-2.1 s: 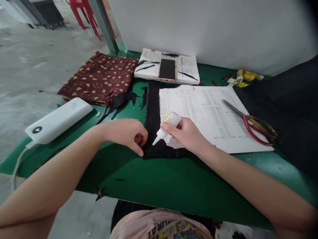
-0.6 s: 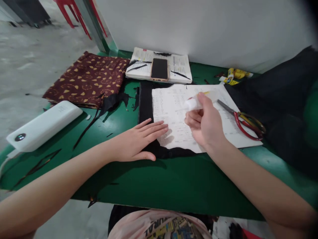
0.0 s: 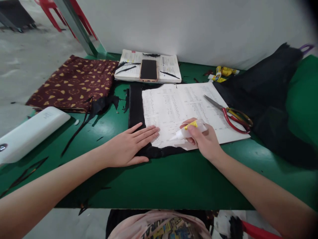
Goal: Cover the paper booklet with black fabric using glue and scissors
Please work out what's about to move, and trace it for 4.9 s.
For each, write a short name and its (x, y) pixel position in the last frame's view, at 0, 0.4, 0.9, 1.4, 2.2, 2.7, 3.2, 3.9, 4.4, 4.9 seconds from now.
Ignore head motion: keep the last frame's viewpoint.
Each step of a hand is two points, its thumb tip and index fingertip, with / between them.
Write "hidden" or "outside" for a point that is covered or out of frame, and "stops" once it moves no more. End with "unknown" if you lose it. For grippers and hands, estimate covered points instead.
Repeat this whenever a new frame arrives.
small white glue bottle with yellow label: (191, 129) (190, 146) (182, 147) (182, 147) (180, 150) (179, 150) (175, 152) (179, 152) (181, 152) (186, 152)
left hand: (150, 160)/(161, 135) (147, 172)/(162, 142) (144, 159)/(157, 156) (140, 155)/(147, 155) (144, 151)/(147, 150) (144, 152)/(147, 151) (145, 151)/(144, 153) (145, 150)/(142, 155) (145, 151)/(144, 155) (139, 160)/(130, 155)
right hand: (187, 125)/(182, 130) (186, 146)/(177, 133) (176, 155)/(171, 152) (177, 154)/(170, 157) (173, 152)/(168, 156) (167, 155)/(161, 151) (167, 154)/(160, 152) (175, 157)/(168, 159) (177, 158)/(172, 160) (177, 156)/(176, 154)

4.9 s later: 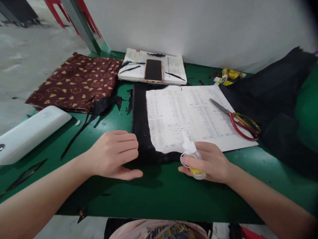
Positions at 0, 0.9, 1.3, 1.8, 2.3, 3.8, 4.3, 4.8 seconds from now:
small white glue bottle with yellow label: (193, 159) (207, 119) (208, 116) (205, 113) stops
black fabric booklet cover: (141, 125) (141, 126) (141, 126) (140, 119) stops
left hand: (143, 167)/(134, 161) (136, 131)/(121, 139) (134, 130)/(128, 135) (146, 143)/(152, 140) (144, 139)/(152, 138) (142, 136)/(149, 141) (145, 141)/(157, 132) (145, 142)/(158, 134)
right hand: (182, 163)/(182, 162) (203, 128)/(210, 106) (206, 121)/(215, 105) (174, 160)/(166, 152) (150, 160)/(141, 154) (136, 159)/(141, 162) (133, 156)/(136, 159) (137, 158)/(141, 164)

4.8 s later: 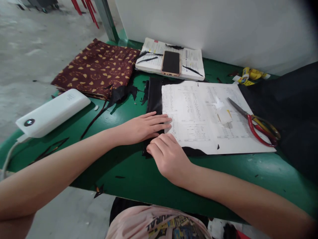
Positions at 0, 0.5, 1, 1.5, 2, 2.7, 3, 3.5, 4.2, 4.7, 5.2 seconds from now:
left hand: (158, 134)/(172, 127) (158, 135)/(171, 127) (158, 135)/(170, 127) (159, 134)/(171, 127) (160, 134)/(171, 126) (160, 134)/(170, 126) (159, 134)/(172, 128) (159, 134)/(173, 129) (160, 135)/(173, 129) (166, 136)/(174, 129) (174, 140)/(186, 132)
right hand: (152, 148)/(154, 154) (149, 148)/(151, 147) (147, 146)/(148, 148) (150, 150)/(155, 157) (151, 164)/(153, 171) (158, 147)/(159, 150) (164, 150)/(161, 156) (159, 160)/(160, 162) (168, 169)/(161, 167) (183, 157)/(179, 153) (177, 153)/(173, 147)

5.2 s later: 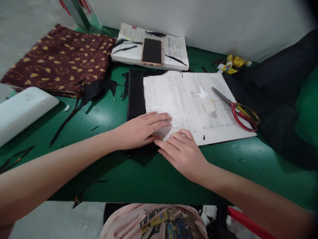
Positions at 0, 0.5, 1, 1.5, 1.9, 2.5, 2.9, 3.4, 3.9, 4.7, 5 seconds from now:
left hand: (159, 135)/(172, 125) (162, 144)/(172, 126) stops
right hand: (161, 148)/(157, 142) (162, 148)/(163, 152) (163, 167)/(163, 166) (175, 150)/(168, 140) (175, 148)/(175, 151) (178, 148)/(176, 151) (176, 153)/(175, 155) (176, 157)/(176, 160) (181, 148)/(179, 143) (184, 147)/(182, 147) (186, 147)/(184, 150)

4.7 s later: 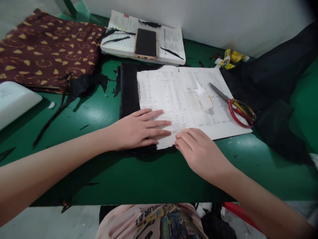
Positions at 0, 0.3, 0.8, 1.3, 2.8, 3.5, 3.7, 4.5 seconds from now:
left hand: (156, 142)/(169, 134) (156, 142)/(170, 135) (157, 141)/(171, 134) (157, 142)/(171, 134) (145, 125)/(141, 141) (141, 147)/(132, 148) (141, 147)/(132, 148) (139, 145)/(140, 141)
right hand: (180, 145)/(178, 145) (182, 146)/(180, 148) (179, 145)/(175, 148) (178, 154)/(176, 153) (171, 141)/(173, 141) stops

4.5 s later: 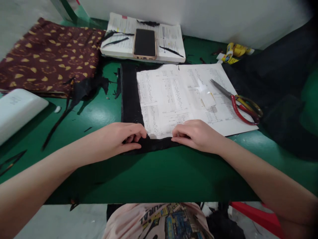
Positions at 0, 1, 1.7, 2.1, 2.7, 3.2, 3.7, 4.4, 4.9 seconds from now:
left hand: (141, 145)/(142, 141) (133, 149)/(146, 148) (132, 148)/(145, 142) (131, 148)/(145, 142) (158, 195)/(171, 155) (152, 199)/(171, 153) (152, 198)/(172, 154) (151, 206)/(171, 154) (128, 168)/(162, 130)
right hand: (173, 140)/(176, 140) (184, 146)/(170, 143) (177, 140)/(180, 140) (178, 141)/(164, 135) (178, 141)/(164, 136) (180, 168)/(169, 152) (176, 171)/(172, 146) (176, 172)/(173, 146) (180, 167)/(174, 144)

